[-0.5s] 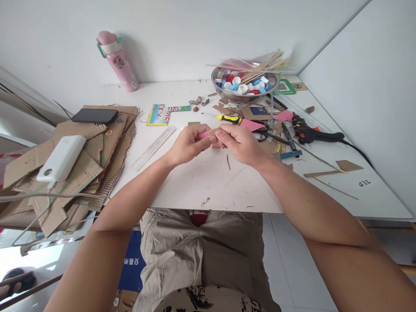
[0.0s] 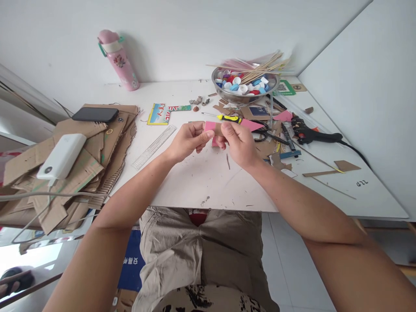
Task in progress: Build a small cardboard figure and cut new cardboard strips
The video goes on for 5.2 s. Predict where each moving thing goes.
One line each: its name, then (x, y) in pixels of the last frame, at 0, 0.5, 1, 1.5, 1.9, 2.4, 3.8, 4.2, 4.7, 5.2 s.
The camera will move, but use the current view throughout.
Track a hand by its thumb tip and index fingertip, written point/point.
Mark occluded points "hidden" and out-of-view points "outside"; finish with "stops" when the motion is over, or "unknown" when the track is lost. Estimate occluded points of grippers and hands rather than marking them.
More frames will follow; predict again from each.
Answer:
pink and brown cardboard strip: (213, 128) (213, 134) (213, 132) (214, 135) (214, 138) (215, 136) (216, 145) (216, 135) (215, 136) (216, 130)
left hand: (225, 131)/(206, 139) (220, 128)/(202, 134) (212, 135)/(205, 133) (211, 136)/(206, 134) (213, 133)/(204, 133) (220, 132)/(212, 134) (230, 144)/(212, 146) (221, 135)/(209, 134) (213, 136)/(205, 134) (214, 126)/(208, 129)
right hand: (223, 121)/(218, 142) (203, 134)/(213, 135) (207, 136)/(218, 134) (209, 136)/(216, 133) (207, 133)/(218, 133) (208, 132)/(213, 135) (211, 130)/(225, 143) (222, 124)/(224, 137) (206, 138)/(209, 133) (213, 130)/(211, 128)

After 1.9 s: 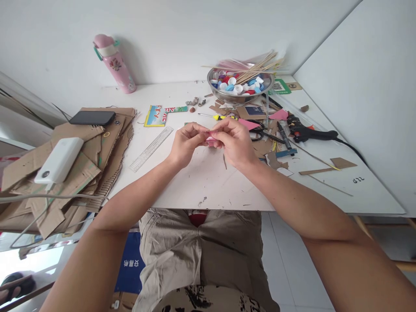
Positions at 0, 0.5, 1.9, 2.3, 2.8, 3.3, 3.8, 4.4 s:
pink and brown cardboard strip: (211, 139) (211, 137) (212, 146) (212, 136) (211, 136) (212, 131) (222, 130) (214, 130)
left hand: (209, 134)/(200, 134) (214, 133)/(208, 135) (226, 144)/(208, 146) (217, 136)/(205, 134) (209, 136)/(201, 134) (210, 126)/(205, 130) (211, 143)/(210, 145) (217, 135)/(203, 142)
right hand: (203, 133)/(213, 133) (204, 132)/(209, 135) (205, 131)/(221, 143) (216, 125)/(220, 137) (202, 138)/(205, 134) (209, 130)/(207, 128) (212, 122)/(213, 120) (205, 127)/(201, 127)

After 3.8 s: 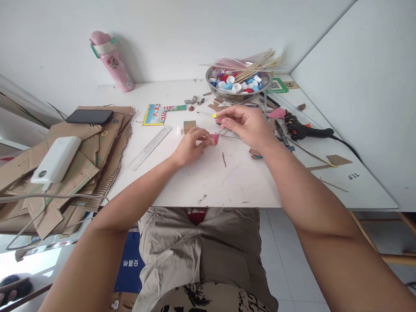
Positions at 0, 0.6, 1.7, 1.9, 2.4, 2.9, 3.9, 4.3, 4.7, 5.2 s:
pink and brown cardboard strip: (221, 128) (214, 129) (215, 134) (214, 136) (215, 131) (215, 131) (216, 130) (214, 132) (215, 132) (216, 135)
left hand: (210, 142)/(209, 144) (217, 133)/(202, 141) (213, 126)/(209, 134) (216, 132)/(212, 132) (215, 128)/(207, 134) (214, 129)/(203, 133) (212, 128)/(207, 130) (212, 127)/(207, 134) (212, 129)/(208, 137) (216, 132)/(213, 136)
right hand: (211, 120)/(212, 119) (205, 126)/(200, 126) (205, 142)/(197, 131) (207, 143)/(198, 136) (202, 142)/(203, 128) (204, 136)/(203, 130) (205, 134)/(201, 128) (204, 137)/(197, 128) (209, 136)/(198, 131) (203, 141)/(198, 133)

